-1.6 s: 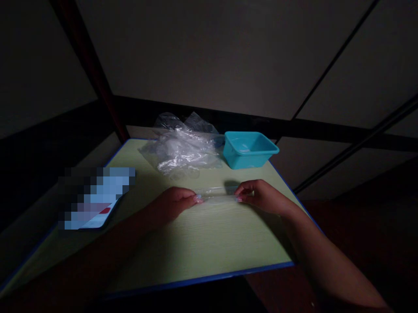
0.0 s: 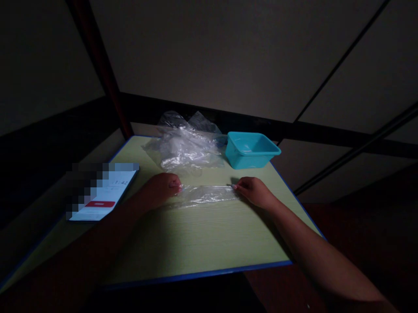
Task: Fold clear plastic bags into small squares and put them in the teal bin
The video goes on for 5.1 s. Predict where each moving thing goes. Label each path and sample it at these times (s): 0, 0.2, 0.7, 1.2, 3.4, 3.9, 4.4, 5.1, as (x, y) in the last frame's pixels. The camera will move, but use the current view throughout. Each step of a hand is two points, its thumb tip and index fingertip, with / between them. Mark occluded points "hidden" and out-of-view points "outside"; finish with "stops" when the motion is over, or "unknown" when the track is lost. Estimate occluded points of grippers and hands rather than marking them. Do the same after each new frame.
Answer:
left hand: (182, 189)/(177, 191) (182, 189)/(178, 191) (181, 189)/(179, 192) (180, 186)/(177, 190) (273, 213)/(253, 184) (243, 224)/(232, 193) (235, 215)/(226, 188) (206, 205)/(202, 185)
right hand: (234, 186)/(238, 192) (234, 186)/(237, 189) (235, 187)/(235, 184) (238, 187)/(235, 181) (209, 200)/(247, 187) (222, 213)/(212, 189) (221, 211)/(213, 188) (216, 211)/(212, 187)

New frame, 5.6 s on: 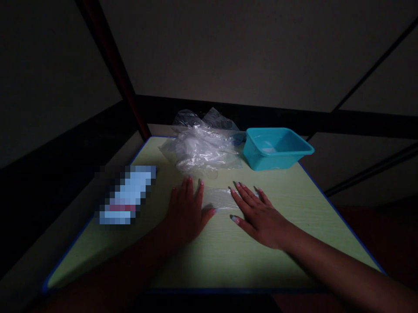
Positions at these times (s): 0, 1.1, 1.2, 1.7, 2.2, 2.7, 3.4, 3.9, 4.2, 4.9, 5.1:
clear plastic bag: (213, 198) (221, 197) (221, 196) (215, 192) stops
left hand: (212, 206)/(203, 182) (226, 214)/(228, 192) unknown
right hand: (234, 218)/(231, 191) (246, 207)/(251, 181) (248, 203)/(252, 177) (237, 229)/(229, 195) (246, 223)/(241, 193) (237, 213)/(231, 188) (236, 208)/(234, 183) (250, 185)/(246, 178) (248, 185)/(249, 183) (253, 185)/(254, 186) (253, 185)/(250, 181)

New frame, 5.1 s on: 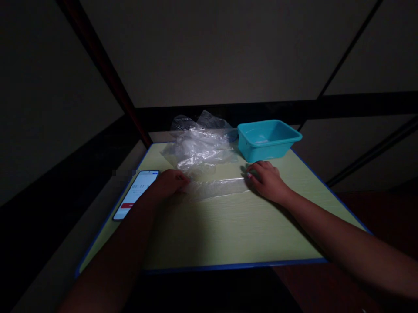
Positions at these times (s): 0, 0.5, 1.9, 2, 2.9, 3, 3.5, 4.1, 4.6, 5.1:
left hand: (190, 182)/(186, 186) (189, 180)/(185, 188) (223, 209)/(214, 184) (220, 210)/(214, 184) (213, 196)/(208, 174) (222, 208)/(222, 183) (208, 195)/(201, 177) (189, 179)/(186, 183) (194, 178)/(191, 183) (201, 178)/(202, 177)
right hand: (249, 176)/(247, 172) (236, 202)/(227, 183) unknown

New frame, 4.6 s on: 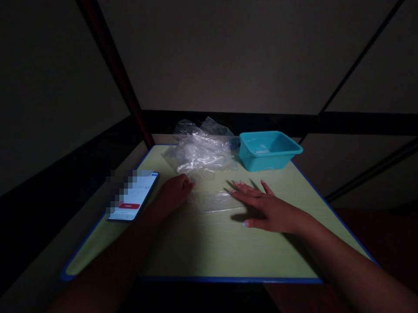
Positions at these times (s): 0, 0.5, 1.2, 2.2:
left hand: (192, 183)/(189, 188) (200, 184)/(200, 183) (229, 227)/(230, 195) (220, 229)/(228, 204)
right hand: (242, 227)/(230, 192) (239, 251)/(221, 205) (231, 227)/(225, 192) unknown

